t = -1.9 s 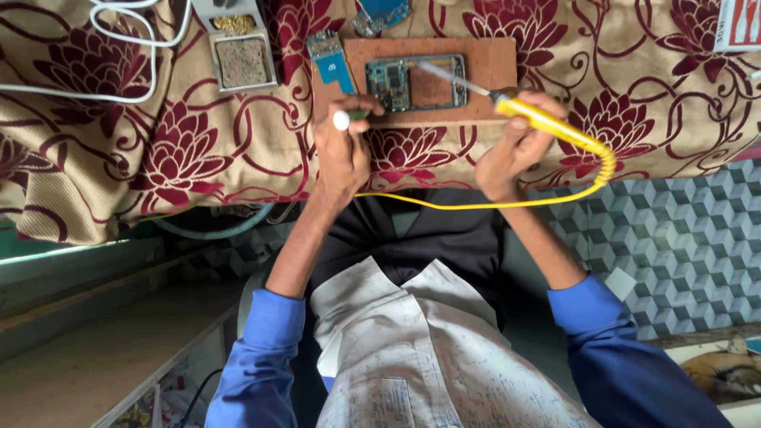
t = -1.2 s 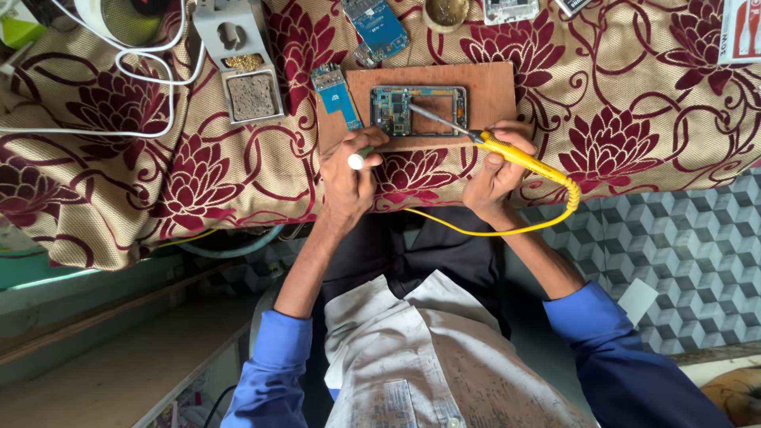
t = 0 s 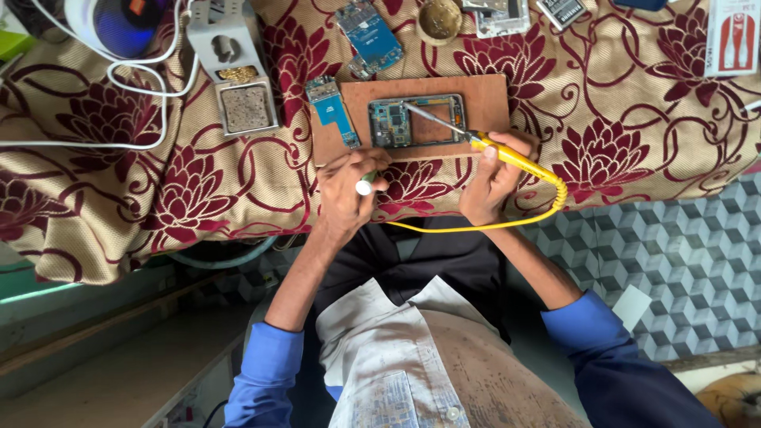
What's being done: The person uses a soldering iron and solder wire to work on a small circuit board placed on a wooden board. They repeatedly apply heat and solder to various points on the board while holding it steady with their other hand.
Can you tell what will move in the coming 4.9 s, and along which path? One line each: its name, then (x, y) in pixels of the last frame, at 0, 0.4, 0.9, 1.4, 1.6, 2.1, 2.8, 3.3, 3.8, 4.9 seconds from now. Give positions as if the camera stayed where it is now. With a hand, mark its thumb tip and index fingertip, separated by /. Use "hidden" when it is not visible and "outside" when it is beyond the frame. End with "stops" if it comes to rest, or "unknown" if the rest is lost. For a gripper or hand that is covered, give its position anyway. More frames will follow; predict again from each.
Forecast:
yellow soldering iron: (496, 149) (496, 150) (493, 146) (531, 71) (515, 63) (496, 73) (511, 82) (502, 161) stops
green screwdriver with white cap: (367, 182) (367, 180) (370, 181) (385, 187) (385, 187) (385, 188) (383, 184) (377, 185) (376, 190) (378, 192)
left hand: (391, 173)/(374, 166) (388, 174)/(374, 165) (391, 178)/(376, 167) (401, 183)/(389, 166) (401, 184)/(390, 166) (402, 185)/(388, 168) (399, 183)/(387, 167) stops
right hand: (490, 149)/(492, 136) (493, 153)/(494, 138) (486, 148)/(488, 133) (520, 73)/(532, 57) (504, 63)/(513, 48) (486, 75)/(496, 61) (508, 83)/(512, 68) (508, 172)/(509, 150) (503, 171)/(506, 150) (500, 164)/(499, 145)

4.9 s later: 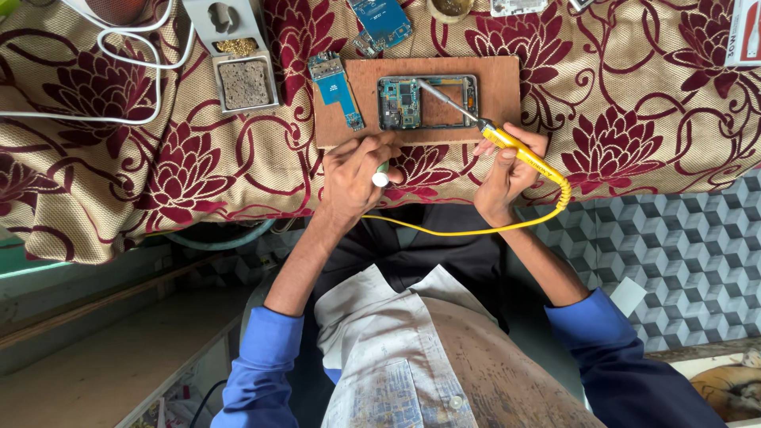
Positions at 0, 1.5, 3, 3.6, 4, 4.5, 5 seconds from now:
yellow soldering iron: (508, 141) (531, 133) (537, 128) (552, 131) (536, 129) (528, 127) (544, 122)
green screwdriver with white cap: (382, 174) (385, 177) (375, 166) (314, 150) (305, 157) (290, 169) (290, 169)
left hand: (406, 169)/(388, 153) (406, 170)/(392, 152) (346, 147)/(362, 140) (278, 140)/(301, 117) (370, 143)/(344, 79) (306, 191)/(272, 177) (400, 148)/(376, 56)
right hand: (510, 149)/(510, 129) (538, 144)/(532, 121) (538, 132)/(535, 116) (565, 141)/(550, 117) (549, 132)/(535, 116) (541, 132)/(528, 113) (554, 125)/(542, 107)

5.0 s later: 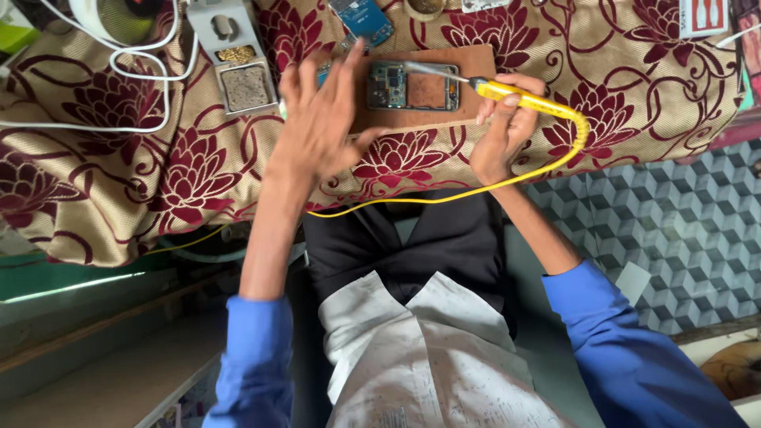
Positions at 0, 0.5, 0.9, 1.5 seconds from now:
yellow soldering iron: (505, 94) (555, 101) (553, 103) (493, 116)
left hand: (380, 134)/(348, 48) (377, 131)/(359, 8) (359, 129)/(357, 23) (362, 117)/(331, 44)
right hand: (514, 94)/(502, 82) (574, 105)/(557, 87) (576, 110)/(560, 87) (499, 119)/(490, 105)

